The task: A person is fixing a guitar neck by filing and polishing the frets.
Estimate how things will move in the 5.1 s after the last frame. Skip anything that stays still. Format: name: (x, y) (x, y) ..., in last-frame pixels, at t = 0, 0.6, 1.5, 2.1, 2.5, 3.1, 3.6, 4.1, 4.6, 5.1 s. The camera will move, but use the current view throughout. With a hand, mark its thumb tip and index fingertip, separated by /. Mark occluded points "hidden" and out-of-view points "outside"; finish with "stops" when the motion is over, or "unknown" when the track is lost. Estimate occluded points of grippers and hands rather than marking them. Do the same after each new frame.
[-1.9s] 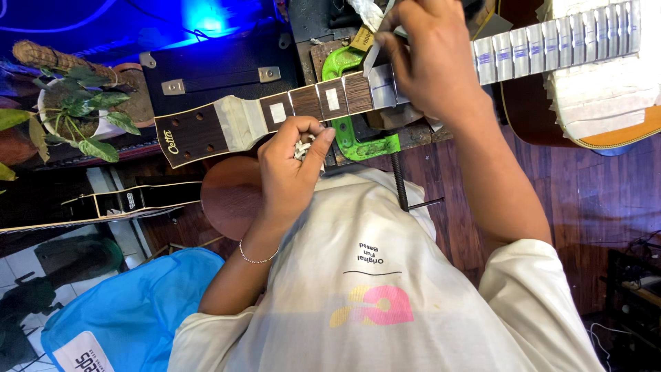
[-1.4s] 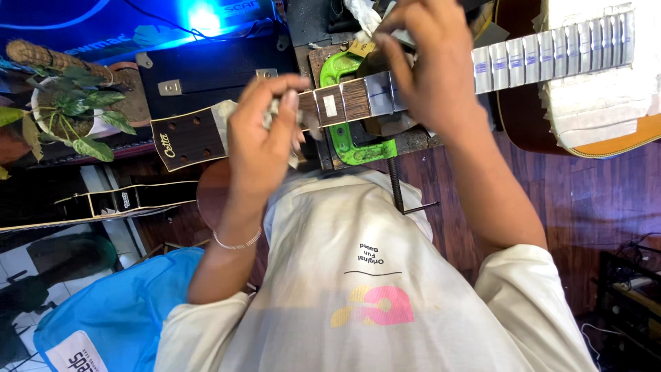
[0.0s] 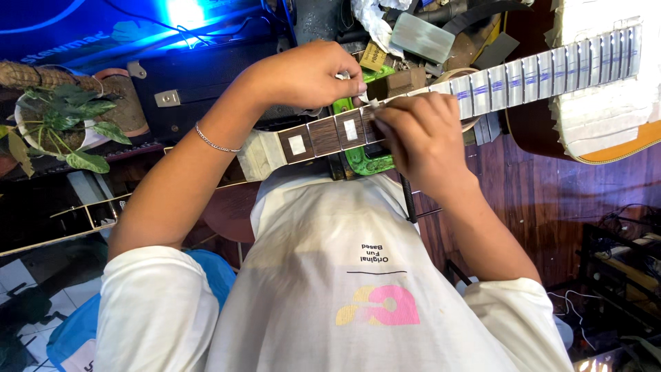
crumpled wad of masking tape: hidden hidden hidden hidden hidden (326, 80) (317, 78) (313, 82) (325, 84) (337, 85)
narrow strip of masking tape: (367, 102) (373, 101) (368, 103) (366, 107) (367, 111) (368, 112) (369, 111) (369, 111) (379, 93) (371, 95)
left hand: (361, 87)/(359, 101) (363, 94)/(344, 105) (361, 93)/(341, 108) (365, 95)/(345, 102) (364, 93)/(343, 102) (350, 84)/(334, 92) (347, 79)/(334, 87) (349, 89)/(340, 93) (369, 114)/(362, 117) (359, 90)/(357, 83)
right hand: (375, 122)/(380, 117) (446, 89)/(426, 87) (383, 119)/(381, 112) (385, 127)/(377, 122) (395, 123)/(380, 117) (380, 118)/(371, 104) (373, 109)/(376, 106) (376, 117)/(367, 101) (387, 89)/(379, 93) (386, 87)/(384, 92)

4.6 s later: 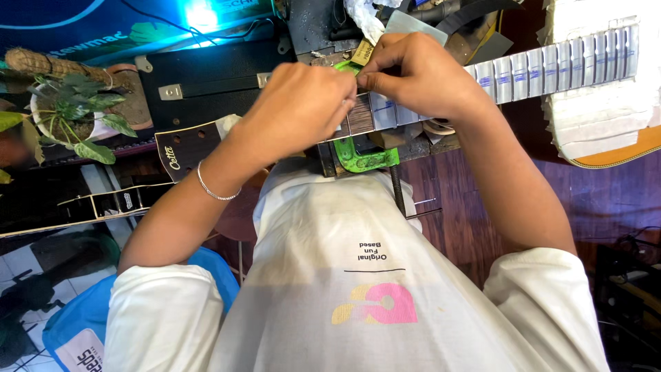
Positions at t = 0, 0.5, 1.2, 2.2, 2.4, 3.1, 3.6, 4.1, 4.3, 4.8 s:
crumpled wad of masking tape: (315, 78) (328, 81) (356, 63) hidden hidden (382, 39) stops
left hand: (348, 103)/(341, 107) (336, 78)/(335, 71) (384, 12)/(356, 52) (371, 153)/(395, 191) (369, 158)/(401, 126) (325, 142)/(332, 102) (323, 146)/(332, 101) (384, 92)/(382, 97) (383, 93)/(380, 96) (387, 97)/(361, 94)
right hand: (365, 78)/(357, 83) (364, 76)/(362, 82) (365, 77)/(372, 73) (396, 184)/(388, 169) (554, 70)/(500, 113) (423, 29)/outside (438, 144)/(432, 133) (406, 171)/(398, 164) (412, 161)/(403, 155) (407, 149)/(406, 158)

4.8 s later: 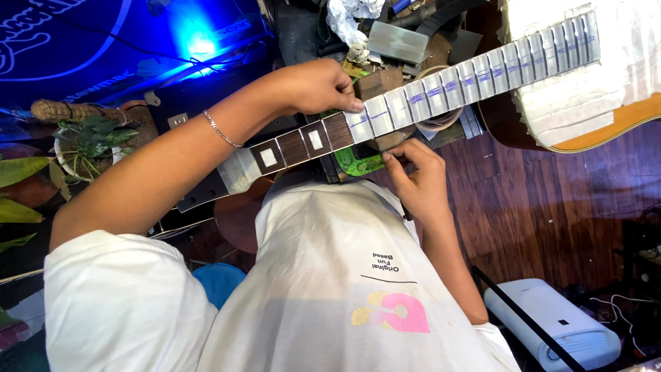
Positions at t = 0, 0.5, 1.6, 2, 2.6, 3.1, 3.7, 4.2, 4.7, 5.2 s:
left hand: (365, 108)/(340, 108) (364, 103)/(336, 107) (349, 101)/(338, 112) (365, 99)/(334, 107) (360, 95)/(355, 100) (363, 100)/(361, 101) (362, 112)/(361, 105) (361, 116)/(359, 111) stops

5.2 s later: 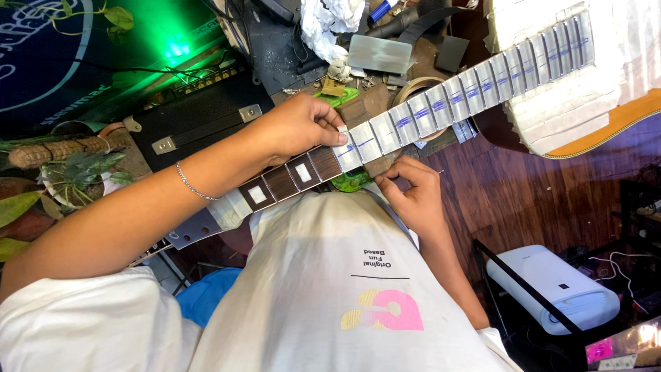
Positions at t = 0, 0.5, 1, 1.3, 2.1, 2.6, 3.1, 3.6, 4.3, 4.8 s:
strip of masking tape: (346, 152) (345, 150) (345, 151) (344, 149) (350, 157) (350, 156) (355, 160) (361, 182) (363, 192) (356, 187)
left hand: (346, 145)/(346, 134) (344, 133)/(344, 129) (343, 134)/(342, 132) (336, 120)/(334, 128) (341, 139)/(335, 139) (345, 139)/(339, 139) (352, 166)/(353, 168) (371, 201)/(371, 201) (362, 200)/(361, 200) (349, 192)/(350, 193)
right hand: (378, 178)/(385, 183) (379, 178)/(385, 184) (378, 177)/(385, 183) (378, 178)/(384, 183) (385, 175)/(390, 168) (367, 174)/(369, 154) (368, 174)/(370, 152) (370, 175)/(372, 151) (353, 180)/(370, 153) (365, 173)/(371, 153)

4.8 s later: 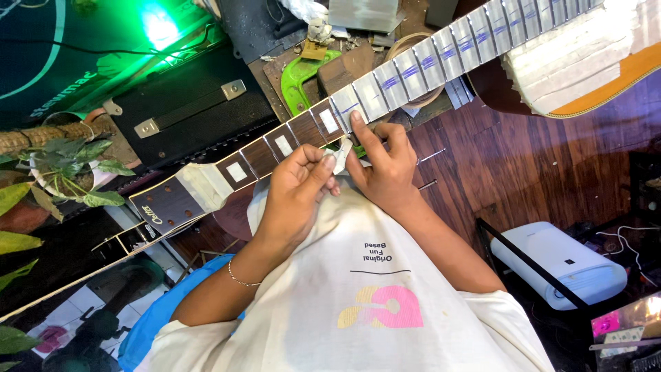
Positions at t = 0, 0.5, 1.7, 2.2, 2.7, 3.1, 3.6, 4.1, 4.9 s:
strip of masking tape: (340, 156) (342, 152) (351, 139) (416, 119) (423, 134) (371, 166) (183, 150) (199, 149) (228, 138)
left hand: (332, 161)/(334, 163) (335, 151)/(338, 156) (308, 145)/(310, 131) (348, 131)/(345, 134) (309, 53)/(312, 55) (369, 173)/(379, 154) (166, 133)/(186, 119) (178, 134)/(196, 139) (208, 121)/(225, 125)
right hand: (350, 141)/(354, 117) (345, 142)/(352, 117) (358, 133)/(361, 135) (397, 130)/(409, 125) (405, 145)/(415, 140) (363, 169)/(379, 167) (410, 121)/(413, 98) (434, 107)/(430, 76) (407, 112)/(409, 99)

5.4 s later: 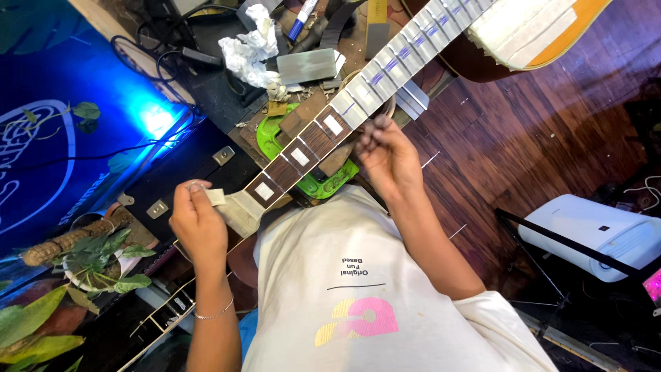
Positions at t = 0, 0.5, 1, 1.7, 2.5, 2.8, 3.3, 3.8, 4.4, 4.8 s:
strip of masking tape: (215, 196) (185, 173) (194, 171) (304, 113) (295, 116) (279, 118) (275, 121) (274, 118) (270, 128) (266, 130)
strip of masking tape: (348, 109) (348, 109) (348, 109) (348, 109) (348, 109) (348, 109) (348, 109) (347, 111) (337, 104) (326, 88)
left hand: (192, 189)/(209, 188) (187, 174)/(192, 161) (189, 169)/(206, 162) (302, 108)/(301, 102) (291, 105)/(296, 102) (263, 94)/(278, 98) (258, 94)/(276, 101) (258, 92)/(275, 99) (253, 101)/(269, 110) (251, 101)/(268, 114)
right hand: (376, 134)/(377, 122) (379, 135)/(383, 119) (380, 134)/(388, 122) (382, 129)/(385, 120) (364, 131)/(365, 122) (368, 135)/(366, 137) (359, 127)/(353, 138) (362, 122)/(357, 138) (349, 100)/(348, 117) (319, 61)/(333, 81)

